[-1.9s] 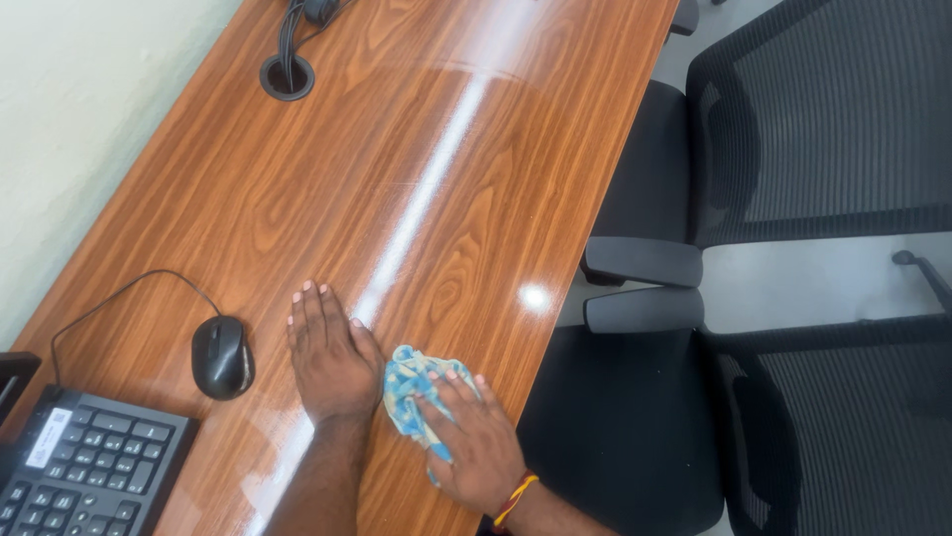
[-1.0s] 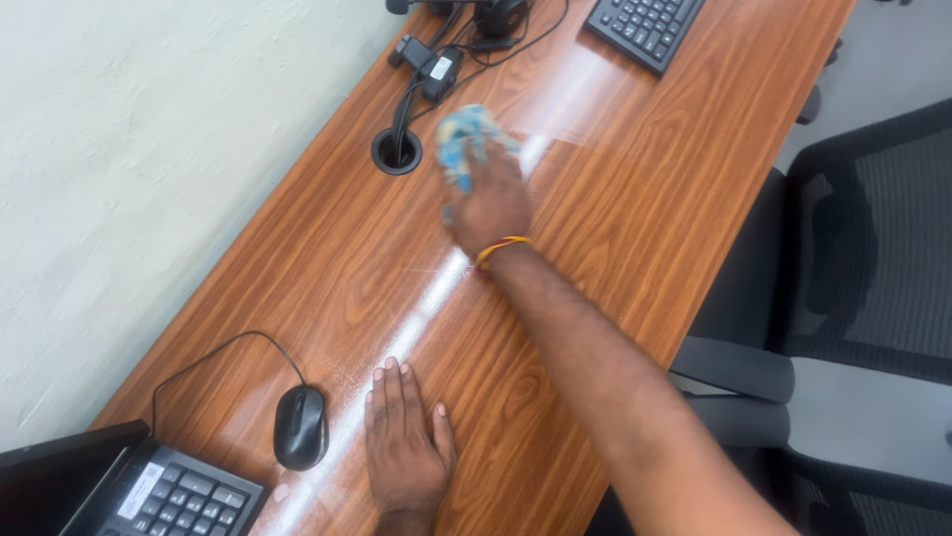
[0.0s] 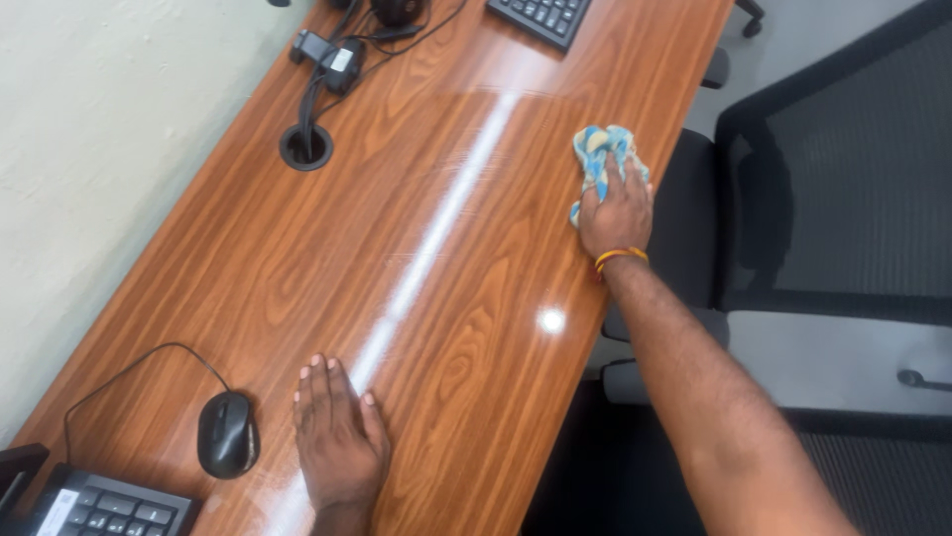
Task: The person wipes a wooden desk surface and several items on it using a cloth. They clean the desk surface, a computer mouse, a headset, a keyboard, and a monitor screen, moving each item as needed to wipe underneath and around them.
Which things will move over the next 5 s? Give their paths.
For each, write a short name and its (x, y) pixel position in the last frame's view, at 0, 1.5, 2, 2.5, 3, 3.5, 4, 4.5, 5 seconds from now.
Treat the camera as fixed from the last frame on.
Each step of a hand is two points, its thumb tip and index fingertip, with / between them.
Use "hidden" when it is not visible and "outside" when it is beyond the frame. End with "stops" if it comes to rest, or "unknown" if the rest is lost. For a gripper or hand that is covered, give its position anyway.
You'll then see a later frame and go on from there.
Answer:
blue and cream patterned cloth: (604, 161) outside outside (375, 534) outside outside outside outside outside
black mesh-back office chair: (773, 469) (773, 469) (773, 469) (773, 469) (773, 469) outside outside outside outside
left hand: (368, 396)/(331, 360) outside outside outside outside outside outside outside outside
right hand: (588, 183)/(609, 154) outside outside outside/(381, 513) outside outside outside outside outside

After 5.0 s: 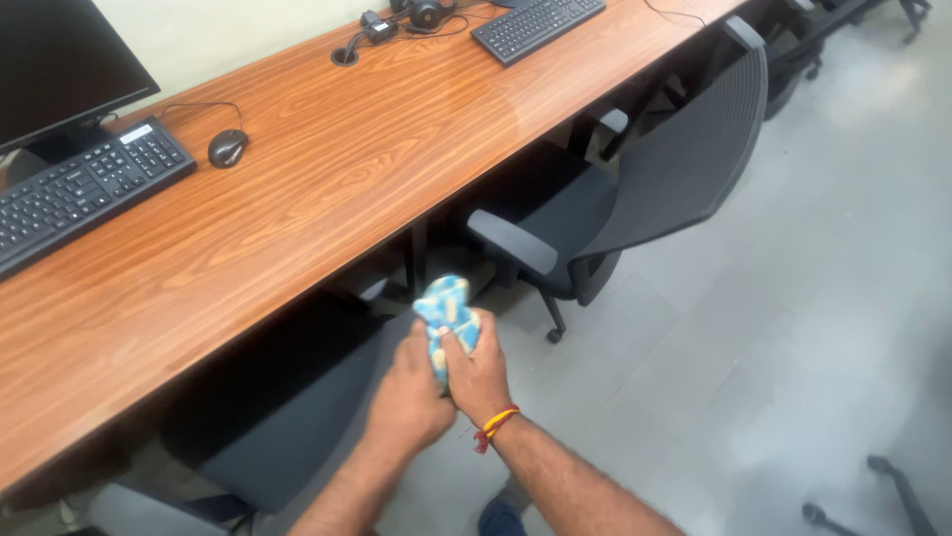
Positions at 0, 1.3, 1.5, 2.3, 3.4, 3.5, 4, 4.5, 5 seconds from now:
blue and cream patterned cloth: (448, 319) (702, 119) (716, 120) (829, 135) (585, 2) outside outside (521, 5) (520, 13)
black mesh-back office chair: (625, 194) (618, 204) (615, 208) (688, 214) (657, 122) stops
left hand: (450, 389)/(417, 317) (704, 227)/(697, 173) (712, 238)/(710, 188) (801, 227)/(799, 186) (567, 8)/(566, 9) outside outside outside outside
right hand: (447, 336)/(467, 316) (706, 118)/(712, 104) (720, 123)/(726, 108) (835, 131)/(841, 115) outside outside outside outside outside/(526, 5)

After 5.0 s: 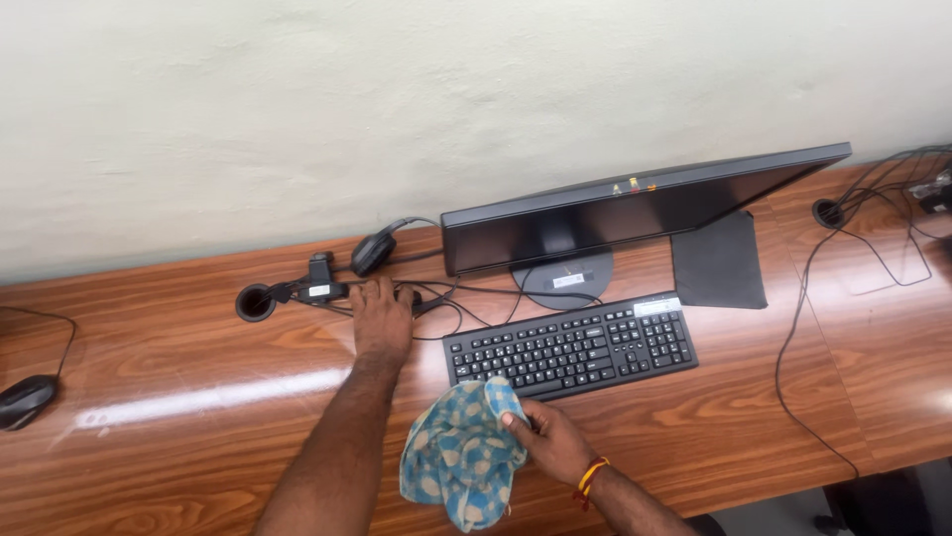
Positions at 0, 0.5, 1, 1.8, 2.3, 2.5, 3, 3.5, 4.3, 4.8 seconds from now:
blue and cream patterned cloth: (464, 450) (412, 469) (190, 496) (240, 440) (214, 460) (253, 381) (246, 385) (164, 455) (214, 420) (205, 408)
black headset with microphone: (387, 265) (261, 300) (229, 398) (252, 396) (250, 376) (259, 404) (272, 411) (274, 408) (226, 401) (226, 404)
left hand: (401, 310)/(403, 291) (276, 366)/(262, 342) (145, 467)/(200, 419) (237, 446)/(295, 400) (248, 389)/(299, 374) (251, 430)/(301, 384) (225, 430)/(289, 428) (226, 429)/(282, 381) (147, 422)/(236, 369) (174, 423)/(233, 373)
right hand: (505, 419)/(497, 419) (421, 425)/(410, 424) outside/(205, 518) (252, 492)/(272, 407) outside/(221, 444) (263, 415)/(251, 373) (254, 413)/(248, 394) (174, 486)/(170, 422) (223, 411)/(215, 376) (203, 404)/(217, 377)

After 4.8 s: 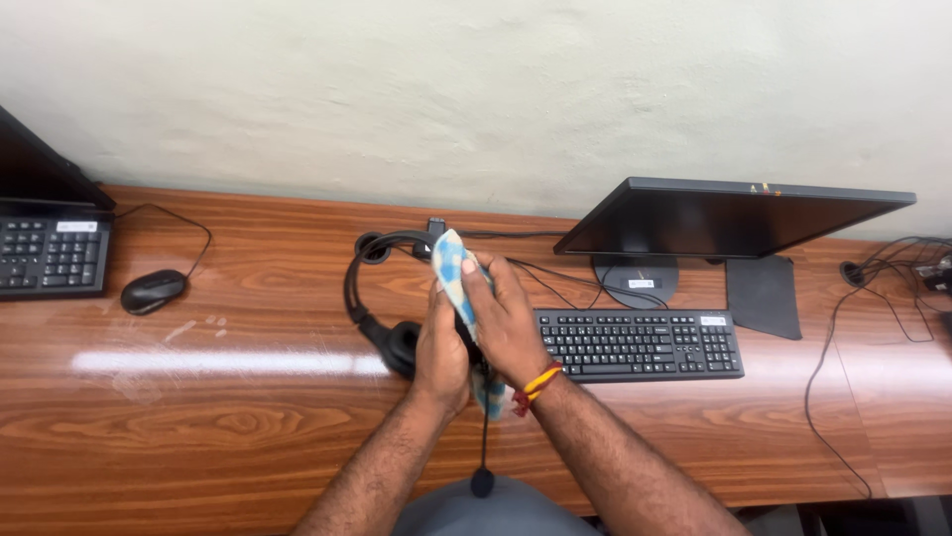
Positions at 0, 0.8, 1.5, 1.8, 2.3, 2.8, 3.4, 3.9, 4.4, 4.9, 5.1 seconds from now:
blue and cream patterned cloth: (455, 280) (443, 316) (494, 336) (543, 369) (597, 379) (621, 380) (642, 374) (655, 360) (617, 343) (643, 360) (648, 353)
black headset with microphone: (405, 305) (386, 288) (458, 294) (513, 327) (571, 351) (581, 367) (596, 372) (585, 351) (615, 388) (649, 359) (649, 360)
left hand: (437, 284)/(465, 263) (384, 254)/(435, 252) (474, 295)/(502, 298) (537, 351)/(537, 341) (572, 382)/(573, 365) (588, 392)/(579, 375) (600, 402)/(611, 394) (589, 395)/(597, 383) (614, 381)/(611, 393) (643, 373)/(638, 404) (635, 367)/(625, 397)
right hand: (468, 272)/(459, 262) (440, 326)/(439, 263) (507, 293)/(487, 290) (557, 306)/(527, 328) (644, 297)/(607, 306) (611, 373)/(599, 359) (629, 330)/(621, 337) (641, 361)/(624, 356) (628, 322)/(619, 342) (640, 290)/(591, 307) (656, 298)/(604, 307)

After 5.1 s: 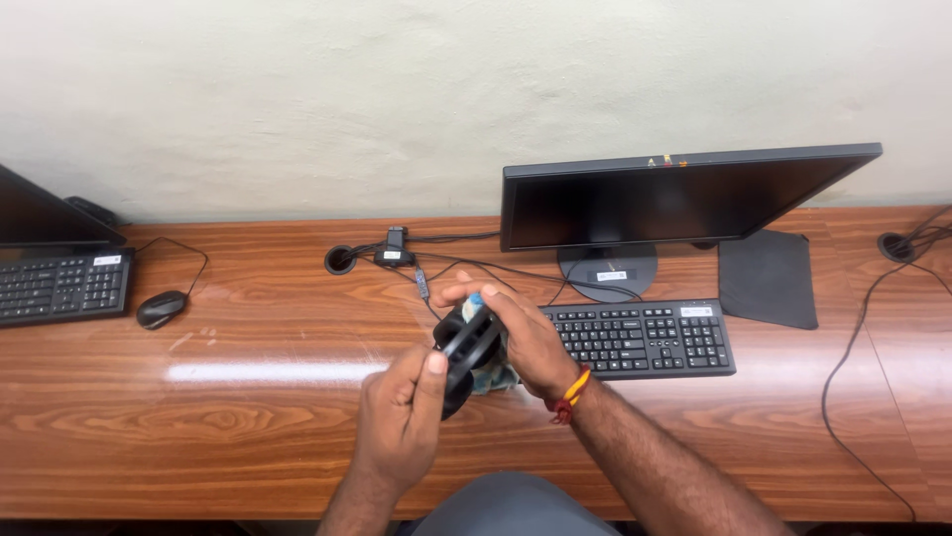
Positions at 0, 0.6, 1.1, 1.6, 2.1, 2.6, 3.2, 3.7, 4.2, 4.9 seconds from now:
blue and cream patterned cloth: (488, 345) (491, 351) (468, 332) (436, 298) (526, 296) (505, 334) (501, 313) (327, 333) (221, 317) (261, 328)
black headset with microphone: (464, 351) (431, 367) (426, 315) (411, 311) (305, 324) (334, 327) (333, 322) (266, 305) (237, 293) (273, 304)
left hand: (435, 358)/(443, 390) (334, 332)/(340, 378) (384, 318)/(424, 293) (386, 308)/(427, 286) (238, 326)/(287, 289) (292, 323)/(328, 290) (308, 309)/(354, 296) (280, 296)/(332, 278) (249, 295)/(309, 287) (274, 320)/(302, 299)
right hand: (491, 288)/(446, 301) (485, 302)/(440, 314) (469, 291)/(433, 279) (440, 323)/(406, 277) (585, 228)/(573, 203) (531, 354)/(537, 307) (518, 315)/(514, 306) (324, 290)/(327, 271) (215, 307)/(230, 260) (250, 320)/(273, 282)

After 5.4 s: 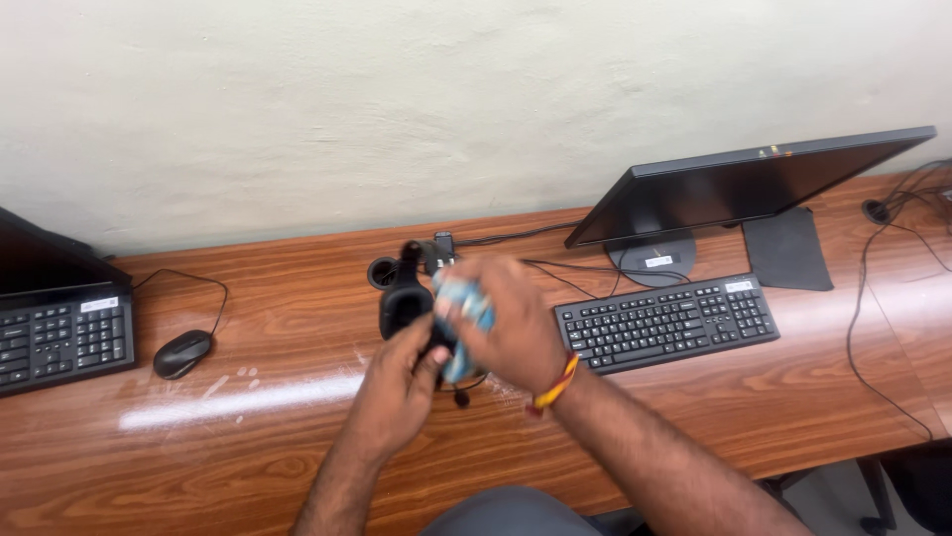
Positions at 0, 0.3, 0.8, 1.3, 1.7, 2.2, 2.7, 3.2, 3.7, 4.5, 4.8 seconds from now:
blue and cream patterned cloth: (463, 319) (469, 327) (435, 310) (476, 317) (444, 350) (397, 308) (405, 333) (428, 375) (421, 342) (501, 360) (502, 287)
black headset with microphone: (416, 313) (420, 327) (400, 315) (431, 346) (406, 359) (393, 387) (388, 389) (336, 352) (362, 340) (325, 328) (317, 326)
left hand: (445, 349)/(455, 320) (436, 388)/(454, 364) (422, 381)/(434, 378) (422, 410)/(437, 388) (421, 364)/(423, 391) (372, 345)/(409, 355) (335, 334)/(407, 326) (307, 316)/(338, 286) (364, 332)/(379, 299) (350, 382)/(362, 368) (349, 375)/(349, 364)
right hand: (447, 309)/(451, 278) (455, 290)/(465, 269) (429, 364)/(418, 341) (481, 277)/(468, 264) (437, 323)/(430, 310) (393, 363)/(388, 343) (391, 334)/(392, 311) (418, 391)/(412, 364) (411, 323)/(420, 300) (494, 406)/(490, 389) (489, 325)/(484, 304)

